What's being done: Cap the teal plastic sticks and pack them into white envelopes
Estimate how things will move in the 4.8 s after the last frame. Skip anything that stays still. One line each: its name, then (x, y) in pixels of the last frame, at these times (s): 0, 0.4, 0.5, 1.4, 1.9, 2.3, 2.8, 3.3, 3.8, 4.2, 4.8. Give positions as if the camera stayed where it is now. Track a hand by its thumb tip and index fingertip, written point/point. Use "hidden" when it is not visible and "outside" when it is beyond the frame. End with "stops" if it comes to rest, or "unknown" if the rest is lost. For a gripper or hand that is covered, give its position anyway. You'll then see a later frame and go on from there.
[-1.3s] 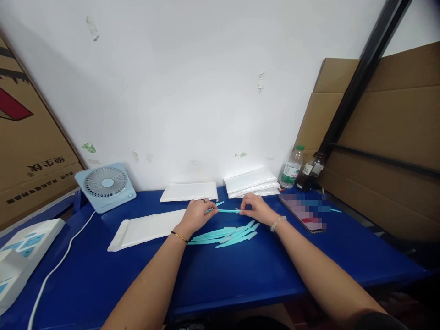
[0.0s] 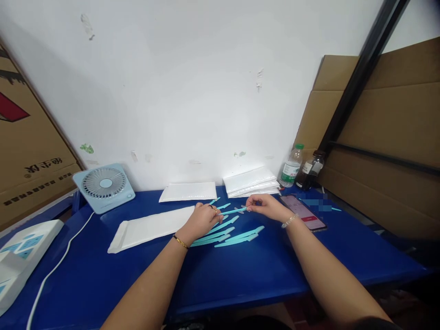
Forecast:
teal plastic stick: (230, 212) (218, 211) (222, 212) hidden hidden hidden hidden hidden hidden hidden hidden
teal plastic stick: hidden (211, 227) (213, 226) (225, 212) (221, 212) hidden hidden hidden hidden hidden hidden
teal plastic stick: (221, 226) (221, 226) (221, 226) (221, 226) (220, 226) (217, 213) hidden hidden hidden hidden hidden
teal plastic stick: hidden hidden hidden (214, 236) (214, 236) (214, 236) (222, 216) (219, 217) hidden hidden hidden
teal plastic stick: (209, 242) (209, 242) (209, 242) (209, 242) (209, 242) (209, 242) (209, 242) (208, 239) (220, 221) (220, 211) hidden
teal plastic stick: hidden hidden hidden hidden hidden (241, 236) (241, 236) (241, 236) (241, 236) (241, 236) (230, 223)
clear plastic cap: hidden hidden hidden hidden (230, 224) (240, 221) stops
left hand: (224, 215)/(219, 225) (212, 216)/(210, 210) (216, 223)/(212, 217) (216, 212)/(209, 224) (220, 228)/(214, 228) (215, 219)/(212, 214) (216, 216)/(212, 218) (216, 235)/(210, 235) (215, 222)/(213, 224) (215, 214)/(213, 212) (227, 222)/(223, 226)
right hand: (247, 209)/(249, 210) (247, 208)/(247, 207) (241, 215)/(241, 212) (241, 211)/(244, 211) (229, 226)/(230, 222) (237, 213)/(240, 211) (233, 216)/(237, 218) (231, 224)/(233, 223) (227, 226)/(230, 225) (239, 208)/(241, 211) (242, 221)/(242, 222)

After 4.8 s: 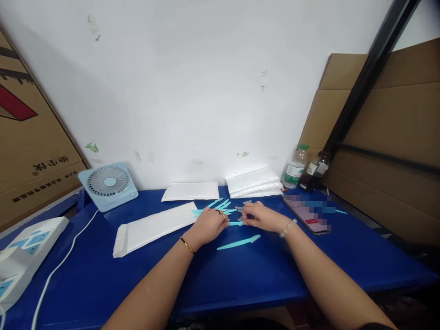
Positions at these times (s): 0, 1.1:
right hand: (244, 222)/(245, 223) (253, 240)/(251, 231)

